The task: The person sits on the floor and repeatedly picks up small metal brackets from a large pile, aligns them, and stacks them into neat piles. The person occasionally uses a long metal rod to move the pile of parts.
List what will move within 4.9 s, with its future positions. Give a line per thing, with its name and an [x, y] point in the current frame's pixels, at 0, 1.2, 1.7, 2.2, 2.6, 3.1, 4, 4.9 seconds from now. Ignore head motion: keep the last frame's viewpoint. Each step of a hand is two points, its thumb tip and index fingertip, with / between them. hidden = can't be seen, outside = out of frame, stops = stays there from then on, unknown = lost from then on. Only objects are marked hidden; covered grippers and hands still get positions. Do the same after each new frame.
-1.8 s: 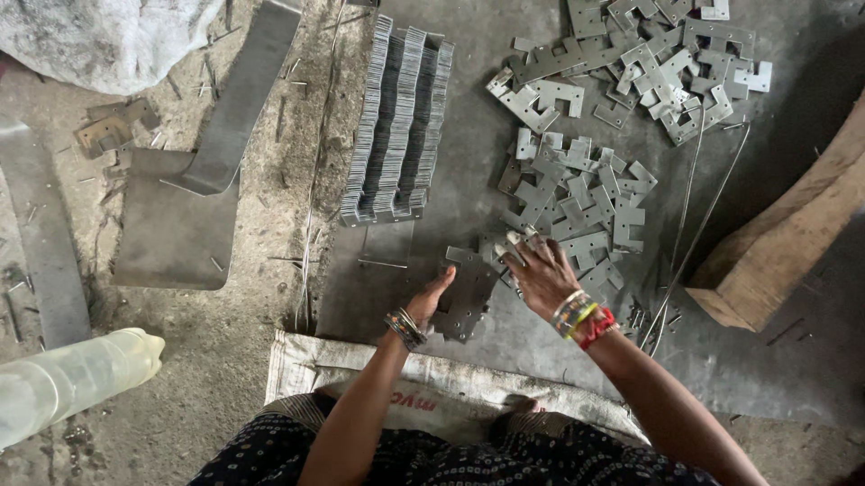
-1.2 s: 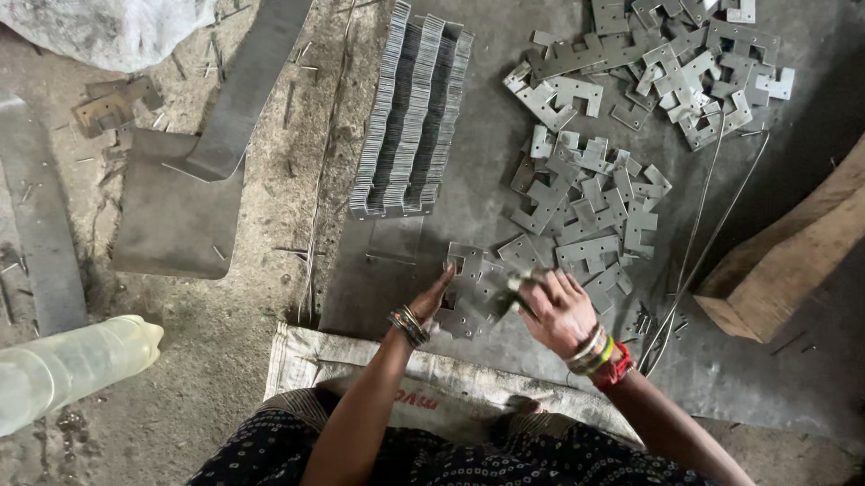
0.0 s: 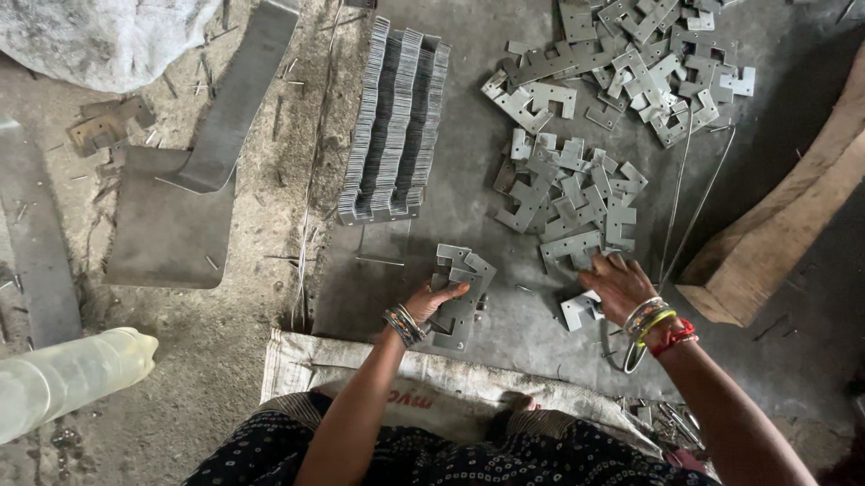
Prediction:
bunch of notched metal brackets: [459, 296] [460, 294] [461, 296] [459, 293] [462, 295] [464, 292] [524, 311] [540, 317]
small bunch of notched metal brackets: [576, 257] [579, 277] [552, 318] [536, 329] [581, 304] [598, 310] hidden hidden
left hand: [461, 290]/[466, 285] [464, 297]/[467, 287] [467, 297]/[469, 287] [464, 294]/[466, 283] [467, 295]/[469, 284] [472, 296]/[473, 280] [512, 297]/[502, 292] [523, 319]/[529, 304]
right hand: [606, 295]/[581, 277] [591, 289]/[589, 266] [558, 315]/[571, 309] [563, 330]/[569, 324] [592, 302]/[606, 293] [606, 314]/[611, 309] [530, 330]/[552, 304] [534, 335]/[557, 302]

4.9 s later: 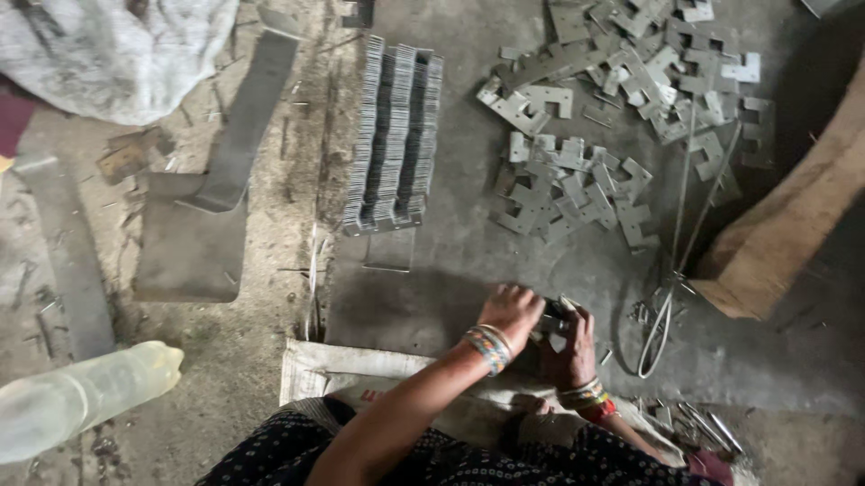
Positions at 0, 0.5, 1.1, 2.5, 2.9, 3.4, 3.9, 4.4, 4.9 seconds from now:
bunch of notched metal brackets: [546, 317] [511, 320] [502, 310] [365, 243] hidden hidden hidden hidden hidden
left hand: [530, 321]/[535, 306] [489, 299]/[473, 270] [364, 243]/[321, 197] [306, 221]/[315, 203] [295, 197]/[326, 179] [335, 198]/[319, 182] [537, 219]/[517, 198] [547, 217]/[510, 187] [547, 210]/[513, 197]
right hand: [541, 336]/[561, 302] [530, 333]/[529, 308] [528, 329]/[528, 303] [377, 247]/[405, 192] [378, 251]/[413, 201] [472, 273]/[488, 239] [587, 247]/[606, 213] [576, 273]/[598, 244] [570, 292]/[586, 249]

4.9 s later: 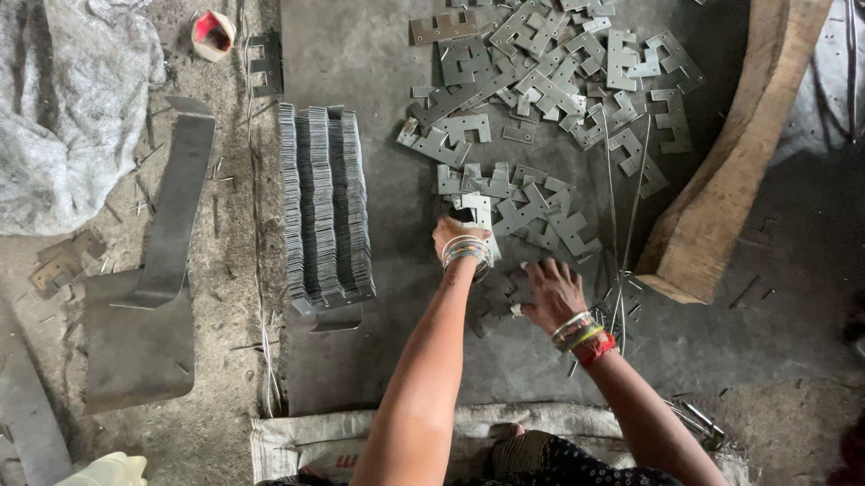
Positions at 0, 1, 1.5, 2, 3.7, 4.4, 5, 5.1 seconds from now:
bunch of notched metal brackets: [477, 225] [431, 280] [424, 272] [437, 277] [435, 304] [447, 333] [453, 324] [452, 324]
few dark notched metal brackets: [503, 294] [508, 310] [511, 325] [512, 322] [532, 327] [523, 328] hidden hidden
left hand: [488, 233]/[454, 226] [414, 284]/[413, 264] [444, 282]/[400, 261] [446, 276]/[403, 262] [440, 303]/[437, 290] [452, 316]/[443, 306] [443, 295]/[455, 299] [456, 302]/[453, 302]
right hand: [521, 309]/[528, 265] [522, 330]/[524, 286] [536, 337]/[528, 319] [529, 334]/[529, 308] [630, 287]/[663, 275] [531, 334]/[534, 318] [568, 241]/[590, 217] [575, 242]/[593, 226]

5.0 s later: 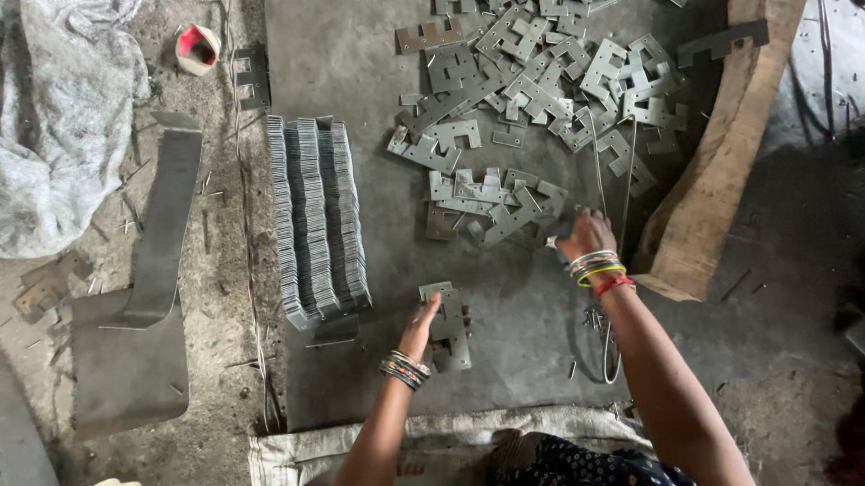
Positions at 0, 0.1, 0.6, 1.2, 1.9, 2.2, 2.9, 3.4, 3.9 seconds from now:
bunch of notched metal brackets: [446, 327] [445, 327] [445, 325] [448, 324] [443, 322] [442, 327] [442, 328] [454, 313] [474, 290]
notched metal bracket: hidden hidden [495, 231] [496, 238] [510, 242] [487, 256] hidden hidden hidden
notched metal bracket: hidden hidden hidden hidden hidden hidden [527, 220] [521, 234] [113, 157]
left hand: [435, 299]/[447, 302] [448, 305]/[445, 305] [454, 309]/[453, 301] [458, 305]/[459, 300] [451, 304]/[455, 302] [445, 306]/[448, 304] [452, 311]/[454, 310] [466, 305]/[450, 313] [483, 300]/[465, 299]
right hand: [556, 241]/[576, 217] [562, 241]/[579, 224] [514, 225]/[499, 208] [515, 243]/[505, 204] [513, 261]/[515, 246] [479, 270]/[488, 243] [514, 243]/[506, 228] [511, 230]/[516, 208] [149, 190]/[112, 163]

